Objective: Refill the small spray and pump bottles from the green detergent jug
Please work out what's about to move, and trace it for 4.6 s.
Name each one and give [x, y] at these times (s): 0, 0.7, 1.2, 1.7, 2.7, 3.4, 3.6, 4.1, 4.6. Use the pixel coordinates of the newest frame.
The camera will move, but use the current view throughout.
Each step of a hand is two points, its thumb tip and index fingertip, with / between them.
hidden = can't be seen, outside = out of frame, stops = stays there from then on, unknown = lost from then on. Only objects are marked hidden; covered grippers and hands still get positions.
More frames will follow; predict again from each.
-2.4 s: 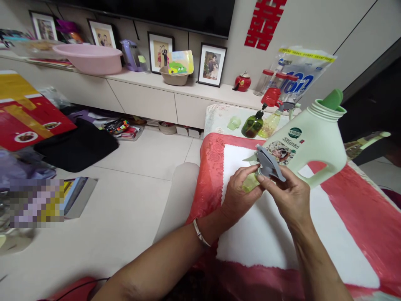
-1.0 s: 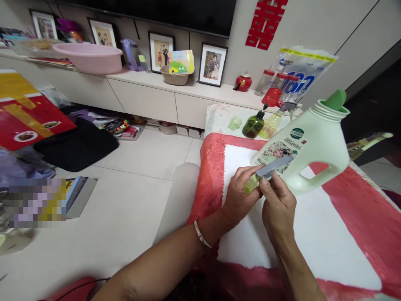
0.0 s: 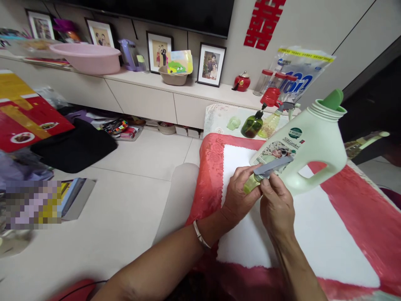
yellow spray bottle with grey trigger: [255, 180] [255, 179] [255, 180] [256, 181] [257, 182] [257, 181] [257, 180] [264, 185] [280, 190]
left hand: [263, 184]/[261, 168] [263, 186]/[255, 165] [264, 188]/[254, 168] [263, 190]/[255, 168] [263, 197]/[251, 171] [263, 195]/[251, 170] [268, 196]/[250, 167] [279, 206]/[258, 168] [271, 194]/[268, 176]
right hand: [261, 179]/[259, 172] [261, 180]/[264, 173] [258, 181]/[260, 172] [259, 182]/[258, 174] [263, 179]/[262, 179] [260, 179]/[258, 172] [265, 187]/[261, 170] [261, 207]/[269, 173] [274, 207]/[295, 173]

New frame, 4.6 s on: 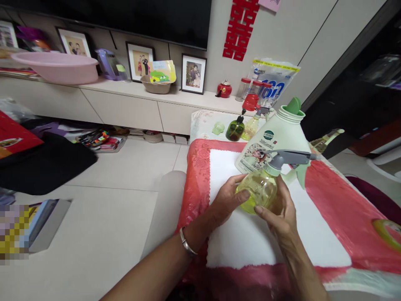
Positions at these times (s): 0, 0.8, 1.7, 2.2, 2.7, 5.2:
yellow spray bottle with grey trigger: [260, 187] [284, 213] [315, 172] [322, 163] [331, 163] [331, 163]
dark green pump bottle: [235, 130] [235, 130] [235, 130] [235, 130] [235, 130] [233, 182]
black pump head with dip tube: [241, 117] [241, 117] [241, 117] [241, 117] [241, 117] [232, 147]
left hand: [251, 193]/[250, 176] [261, 202]/[273, 196] unknown
right hand: [255, 205]/[272, 170] [278, 235]/[282, 191] unknown

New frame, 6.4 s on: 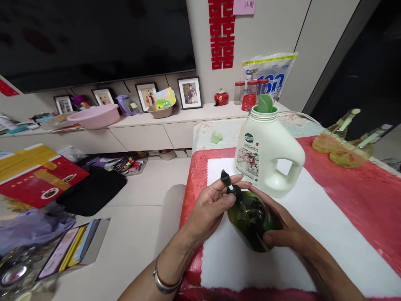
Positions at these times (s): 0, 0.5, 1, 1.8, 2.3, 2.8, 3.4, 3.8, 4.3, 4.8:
black pump head with dip tube: [231, 186] [233, 186] [233, 187] [234, 186] [233, 185] [231, 185] [231, 185] [229, 181] [187, 144] [218, 159]
left hand: [239, 196]/[242, 177] [241, 196]/[240, 177] [245, 201]/[236, 177] [238, 195]/[240, 172] [242, 198]/[236, 173] [243, 198]/[235, 171] [245, 199]/[235, 173] [233, 188]/[234, 174] [188, 143]/[189, 141] [222, 160]/[220, 163]
right hand: [266, 238]/[244, 184] [268, 235]/[246, 185] [270, 239]/[246, 185] [272, 234]/[245, 184] [268, 235]/[247, 185] [266, 236]/[246, 185] [264, 235]/[246, 186] [264, 234]/[246, 186] [263, 241]/[242, 193] [279, 246]/[245, 197]

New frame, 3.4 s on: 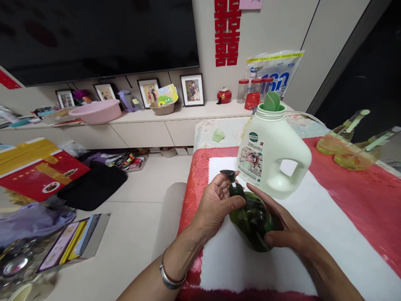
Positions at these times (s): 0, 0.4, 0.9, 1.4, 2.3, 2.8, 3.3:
dark green pump bottle: [253, 221] [252, 220] [250, 225] [257, 230] [250, 204] [239, 195] [245, 197]
black pump head with dip tube: [234, 185] [232, 181] [190, 142] [220, 158] [221, 161] stops
left hand: [248, 200]/[238, 173] [236, 188]/[237, 173] [190, 140]/[191, 138] [224, 159]/[221, 162] [268, 224]/[252, 177] [254, 204]/[241, 177] [258, 212]/[243, 176]
right hand: [267, 238]/[249, 186] [267, 236]/[248, 186] [265, 243]/[244, 193] [283, 250]/[247, 197] [259, 227]/[248, 180] [268, 205]/[265, 190] [292, 172]/[300, 158]

